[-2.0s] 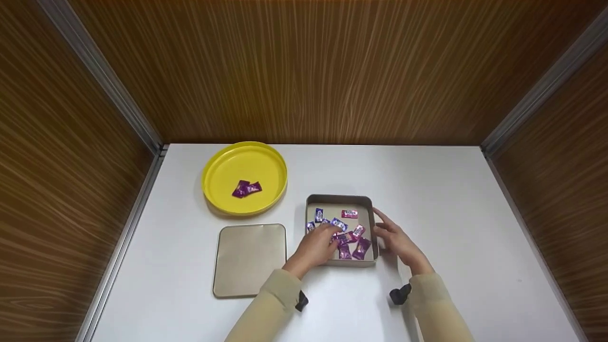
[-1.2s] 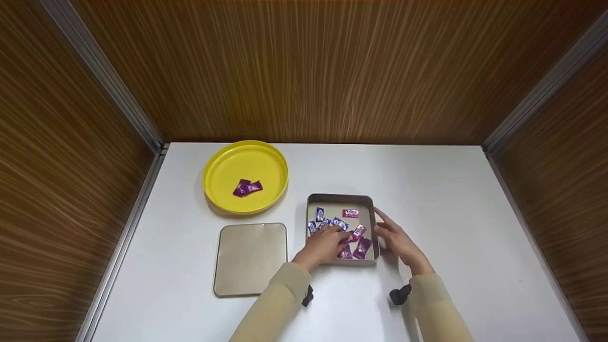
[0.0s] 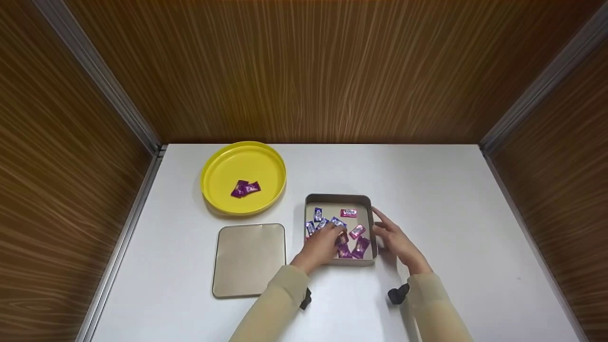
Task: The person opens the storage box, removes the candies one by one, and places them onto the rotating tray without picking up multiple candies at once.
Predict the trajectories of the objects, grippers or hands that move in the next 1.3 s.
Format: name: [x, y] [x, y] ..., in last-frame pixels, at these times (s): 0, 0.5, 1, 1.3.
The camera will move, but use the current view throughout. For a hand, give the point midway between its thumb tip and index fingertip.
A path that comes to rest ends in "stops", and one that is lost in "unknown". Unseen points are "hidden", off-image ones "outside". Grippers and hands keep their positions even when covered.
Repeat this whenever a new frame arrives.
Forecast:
purple wrapped candy: [342, 238] [340, 238] [334, 227] [319, 210]
left hand: [345, 237] [346, 238] [340, 224] [323, 210]

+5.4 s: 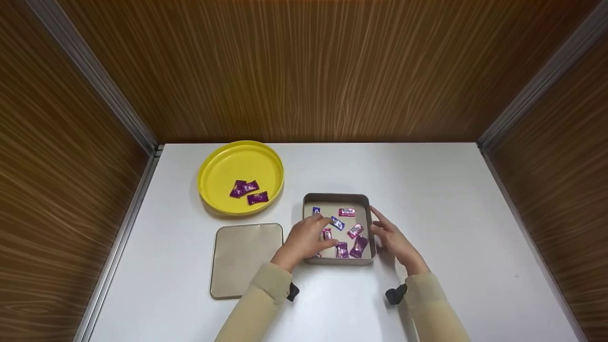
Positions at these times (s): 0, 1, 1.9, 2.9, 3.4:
purple wrapped candy: [342, 250] [341, 249] [339, 249] [333, 232] [308, 209]
left hand: [340, 229] [351, 243] [346, 244] [339, 225] [313, 203]

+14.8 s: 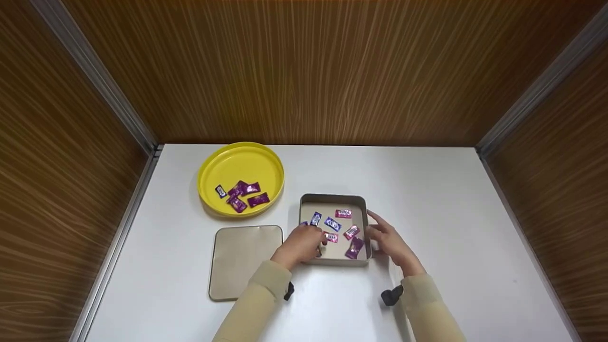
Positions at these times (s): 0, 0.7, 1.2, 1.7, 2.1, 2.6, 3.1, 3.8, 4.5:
blue and white wrapped candy: [318, 251] [321, 252] [322, 251] [322, 250] [324, 247] [327, 237] [305, 222] [235, 197] [224, 193]
left hand: [326, 245] [323, 244] [325, 245] [326, 244] [328, 243] [330, 236] [309, 221] [239, 195] [232, 190]

